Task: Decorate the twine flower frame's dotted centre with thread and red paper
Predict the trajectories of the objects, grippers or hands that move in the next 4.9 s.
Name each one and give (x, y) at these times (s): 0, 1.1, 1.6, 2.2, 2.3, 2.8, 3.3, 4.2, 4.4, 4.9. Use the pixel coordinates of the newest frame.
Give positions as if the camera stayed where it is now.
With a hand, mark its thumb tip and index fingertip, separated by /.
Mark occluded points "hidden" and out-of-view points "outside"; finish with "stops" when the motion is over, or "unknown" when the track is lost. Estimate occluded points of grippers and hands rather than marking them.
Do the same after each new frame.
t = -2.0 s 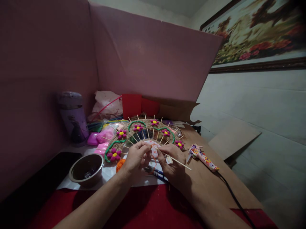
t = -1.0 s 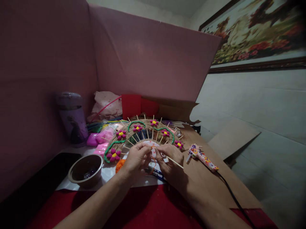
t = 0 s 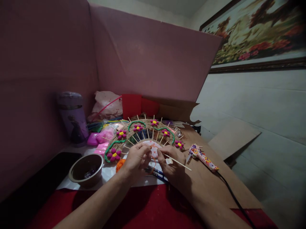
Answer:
wooden skewer: (177, 162) (184, 164) (174, 159) (184, 145) (185, 139) (187, 135) (184, 136) (190, 141) (192, 142) (192, 142)
right hand: (159, 153)/(158, 153) (162, 151)/(161, 152) (158, 152)/(157, 153) (171, 138)/(170, 139) (178, 134)/(175, 135) (194, 140)/(192, 142) (188, 139)/(186, 139) (167, 138)/(164, 142) (155, 148)/(151, 143) (154, 148)/(149, 149)

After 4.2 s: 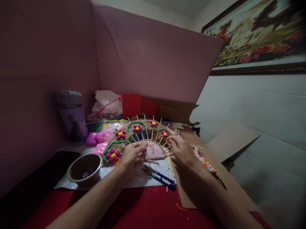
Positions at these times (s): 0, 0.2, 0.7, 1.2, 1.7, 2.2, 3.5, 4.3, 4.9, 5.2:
short orange thread piece: (150, 146) (149, 147) (150, 148) (151, 149) (152, 151) (151, 149) (153, 154) (153, 154) (156, 153) (153, 157)
left hand: (150, 144)/(146, 148) (151, 144)/(149, 149) (152, 144)/(151, 150) (153, 145)/(152, 150) (154, 153)/(150, 154) (153, 148)/(150, 150) (154, 153)/(154, 157) (157, 148)/(158, 153) (159, 152)/(158, 156) (156, 149)/(158, 152)
right hand: (167, 140)/(163, 143) (154, 149)/(150, 144) (153, 149)/(148, 150) (155, 149)/(152, 152) (157, 151)/(154, 154) (156, 150)/(156, 154) (155, 151)/(152, 151) (155, 153)/(155, 153) (162, 147)/(150, 147) (157, 149)/(155, 156)

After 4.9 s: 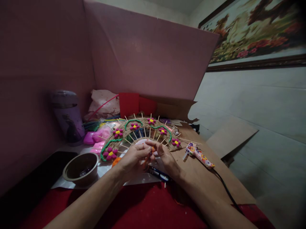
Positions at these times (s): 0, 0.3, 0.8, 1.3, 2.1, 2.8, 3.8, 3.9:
short orange thread piece: (153, 150) (150, 154) (157, 150) (149, 142) (155, 145) (151, 144) (146, 142) (146, 142)
blue thread snips: (158, 174) (158, 174) (158, 174) (158, 174) (158, 174) (158, 174) (153, 169) (153, 168)
left hand: (155, 149)/(155, 152) (153, 146)/(155, 149) (155, 154)/(156, 159) (147, 145)/(149, 141) (153, 151)/(155, 150) (146, 144)/(147, 144) (145, 142)/(145, 143) (145, 141)/(145, 143)
right hand: (159, 144)/(147, 144) (154, 146)/(152, 153) (161, 140)/(160, 142) (154, 149)/(154, 147) (158, 141)/(158, 144) (158, 143)/(156, 143) (161, 172)/(160, 175) (160, 171)/(159, 175)

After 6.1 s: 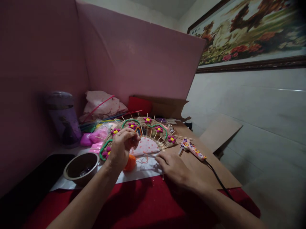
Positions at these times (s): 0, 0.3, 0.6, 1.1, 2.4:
orange yarn ball: (130, 163) (130, 163) (129, 160) (155, 109) hidden
red paper sheet: (132, 113) (132, 113) (132, 113) (132, 113) (138, 101)
left hand: (135, 134)/(136, 136) (134, 134)/(134, 136) (131, 132)/(131, 137) (137, 135)/(136, 142) (140, 136)/(138, 145)
right hand: (156, 159)/(157, 164) (143, 166)/(135, 158) (131, 167)/(127, 159) (156, 111)/(156, 110) (148, 105)/(147, 105)

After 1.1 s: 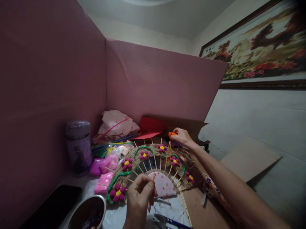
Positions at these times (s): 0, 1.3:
red paper sheet: (146, 135) (153, 122)
right hand: (172, 136)/(173, 135) (163, 127)/(161, 126)

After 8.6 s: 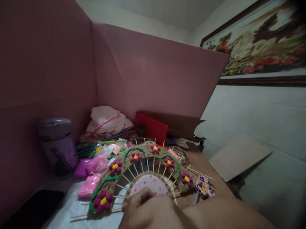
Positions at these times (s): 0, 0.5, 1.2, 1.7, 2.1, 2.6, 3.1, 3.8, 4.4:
short orange thread piece: hidden (159, 207) (158, 217) (158, 217) hidden hidden hidden hidden hidden
red paper sheet: (154, 130) (154, 130) (154, 129) (174, 122) (158, 169) (158, 226) (171, 182) (151, 177) (146, 190)

